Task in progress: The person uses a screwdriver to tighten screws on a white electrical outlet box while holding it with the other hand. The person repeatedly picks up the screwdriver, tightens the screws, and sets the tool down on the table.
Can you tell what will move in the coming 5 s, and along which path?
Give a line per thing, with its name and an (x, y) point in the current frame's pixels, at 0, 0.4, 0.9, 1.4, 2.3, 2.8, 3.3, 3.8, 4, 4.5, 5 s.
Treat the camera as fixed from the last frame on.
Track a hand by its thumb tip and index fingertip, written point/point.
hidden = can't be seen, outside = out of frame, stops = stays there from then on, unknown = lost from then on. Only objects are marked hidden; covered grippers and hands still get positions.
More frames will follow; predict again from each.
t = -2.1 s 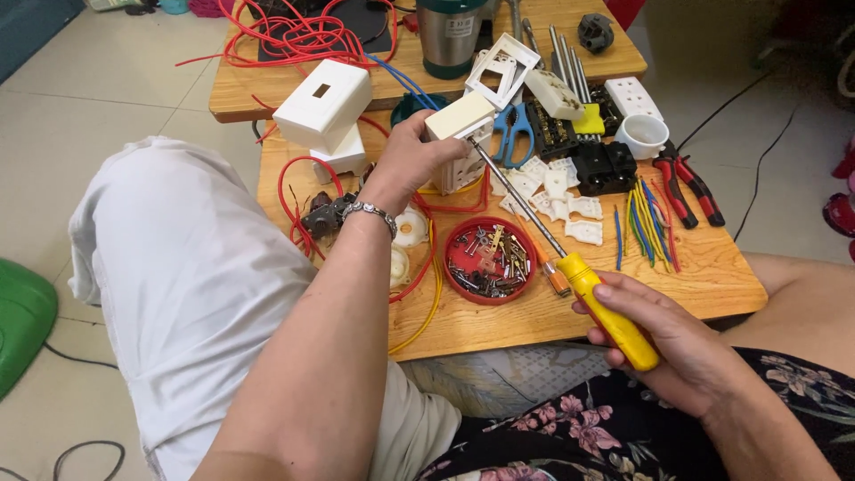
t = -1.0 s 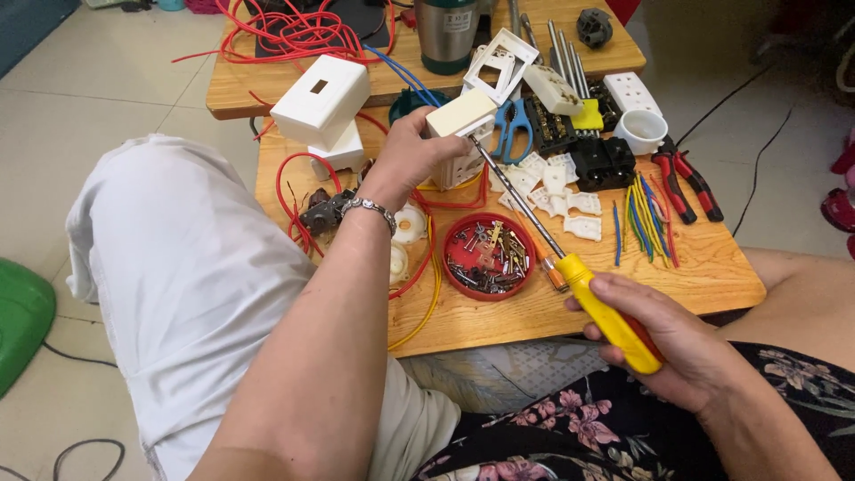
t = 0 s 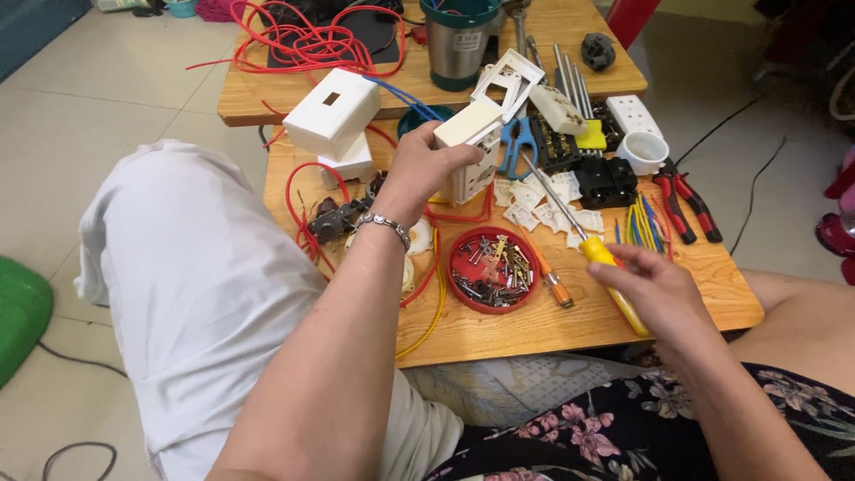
yellow and red handled screwdriver: (596, 251) (567, 220) (513, 160) hidden hidden hidden hidden hidden hidden hidden hidden
left hand: (474, 155)/(463, 141) (484, 166)/(459, 142) (491, 168)/(466, 146) stops
right hand: (593, 271)/(603, 255) (560, 242)/(581, 223) (506, 174)/(500, 183) (483, 162)/(490, 171) (499, 154)/(485, 175) (492, 160)/(488, 174) (496, 148)/(483, 174) (492, 160)/(485, 172) stops

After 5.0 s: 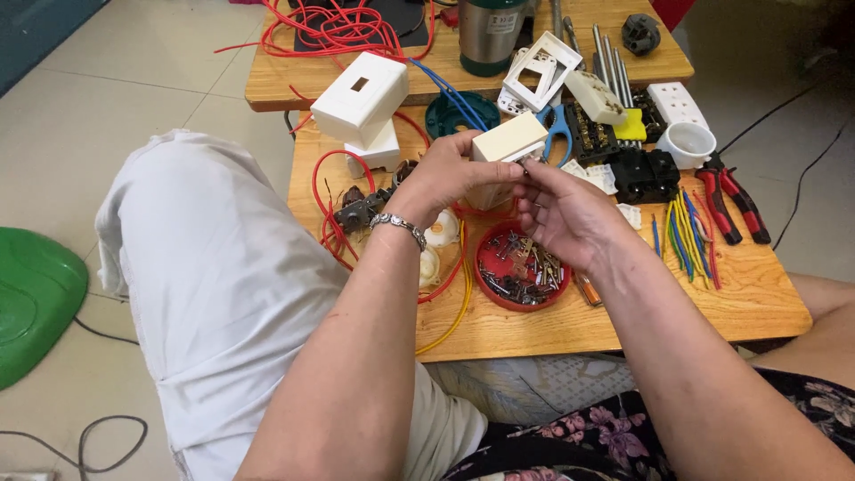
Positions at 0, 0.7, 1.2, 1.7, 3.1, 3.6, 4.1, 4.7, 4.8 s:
right hand: (533, 159)/(520, 175) (532, 161)/(518, 177) (519, 170)/(528, 181) (530, 189)/(538, 186) (534, 170)/(521, 179) (525, 180)/(526, 183) (533, 164)/(518, 180) (529, 171)/(526, 183) (537, 162)/(524, 180)

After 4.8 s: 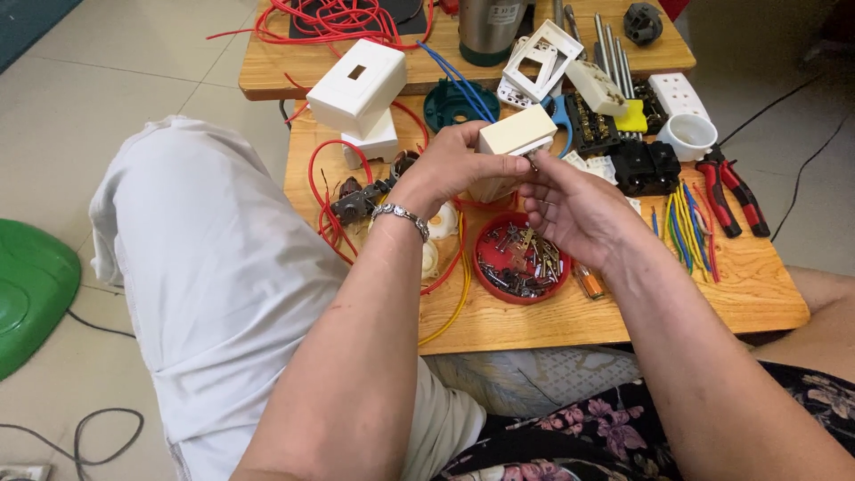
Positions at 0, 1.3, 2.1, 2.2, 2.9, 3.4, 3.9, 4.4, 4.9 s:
white outlet box with blue wires: (513, 147) (514, 148) (515, 148) (516, 147) (516, 150) (516, 150) (517, 132) (553, 127) (554, 132)
left hand: (532, 169)/(512, 141) (533, 173)/(513, 141) (533, 172)/(511, 140) (534, 171)/(511, 139) (535, 171)/(511, 140) (530, 170)/(508, 139) (523, 143)/(501, 115) (517, 148)/(531, 82) (528, 160)/(532, 65)
right hand: (539, 153)/(526, 171) (538, 159)/(528, 173) (537, 162)/(529, 176) (526, 171)/(532, 179) (498, 256)/(497, 253) (512, 266)/(500, 259) (553, 222)/(552, 214) (614, 142)/(554, 157) (602, 146)/(557, 156)

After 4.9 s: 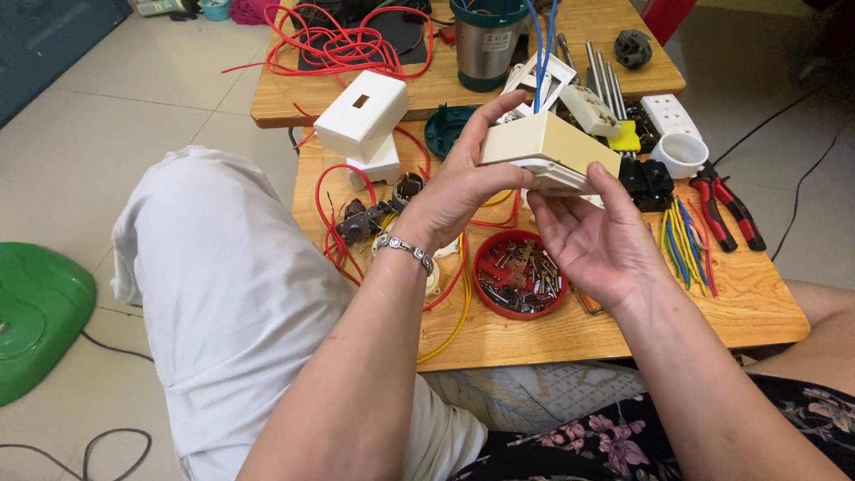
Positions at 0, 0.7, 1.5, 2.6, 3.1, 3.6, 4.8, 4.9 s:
yellow and red handled screwdriver: (589, 244) (589, 244) (589, 244) (630, 273) (590, 300) stops
white outlet box with blue wires: (548, 155) (550, 173) (517, 165) (510, 173) stops
left hand: (523, 182)/(525, 95) (434, 108)/(428, 86) (523, 190)/(517, 130) (519, 188)/(507, 128) (507, 191)/(504, 129) stops
right hand: (593, 168)/(553, 177) (563, 178)/(585, 165) (496, 207)/(566, 143) (622, 307)/(624, 301) (600, 334)/(581, 338) (601, 338)/(583, 345) (601, 329)/(568, 327) (596, 328)/(566, 326)

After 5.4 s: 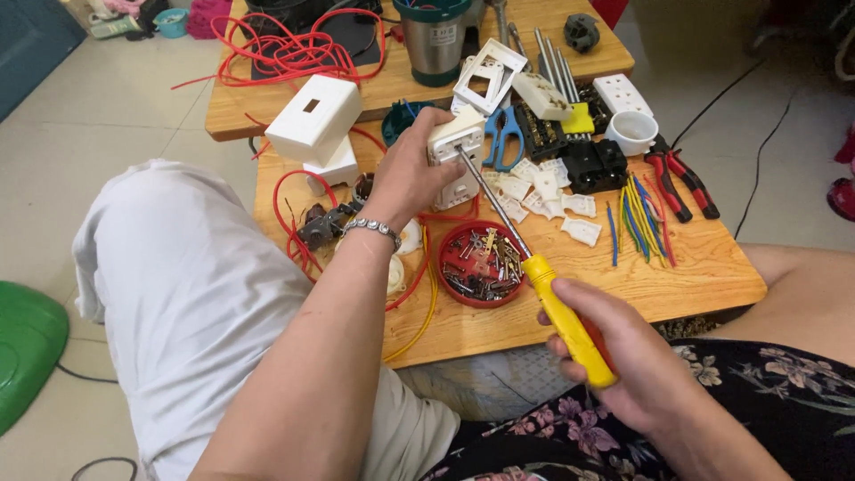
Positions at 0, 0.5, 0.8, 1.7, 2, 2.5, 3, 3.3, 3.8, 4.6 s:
right hand: (562, 283)/(539, 296) (545, 296)/(563, 258) (586, 285)/(538, 276) (563, 302)/(536, 297) (556, 294)/(533, 305) (565, 294)/(530, 300) (558, 290)/(539, 299) (555, 298)/(542, 294) (581, 299)/(540, 307) (582, 300)/(548, 296)

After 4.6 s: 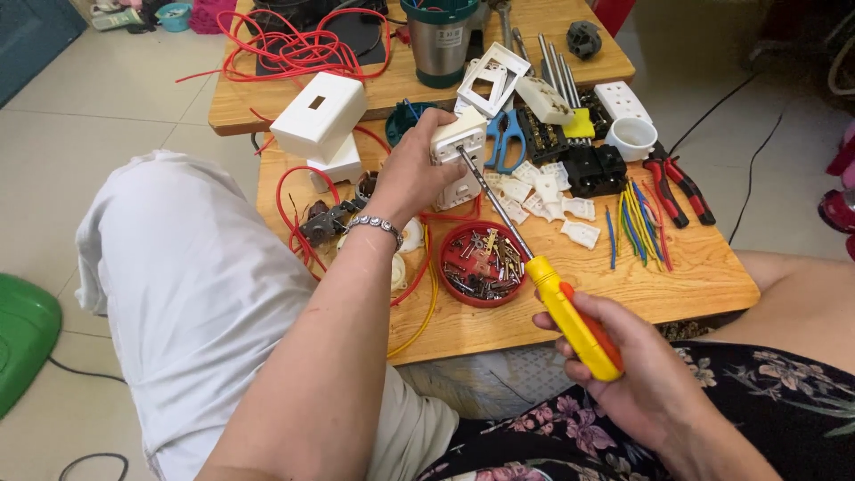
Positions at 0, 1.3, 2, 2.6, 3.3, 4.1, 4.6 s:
right hand: (584, 297)/(549, 293) (563, 312)/(557, 288) (557, 306)/(549, 277) (558, 301)/(539, 298) (582, 289)/(547, 299) (571, 294)/(550, 291) (581, 282)/(553, 294)

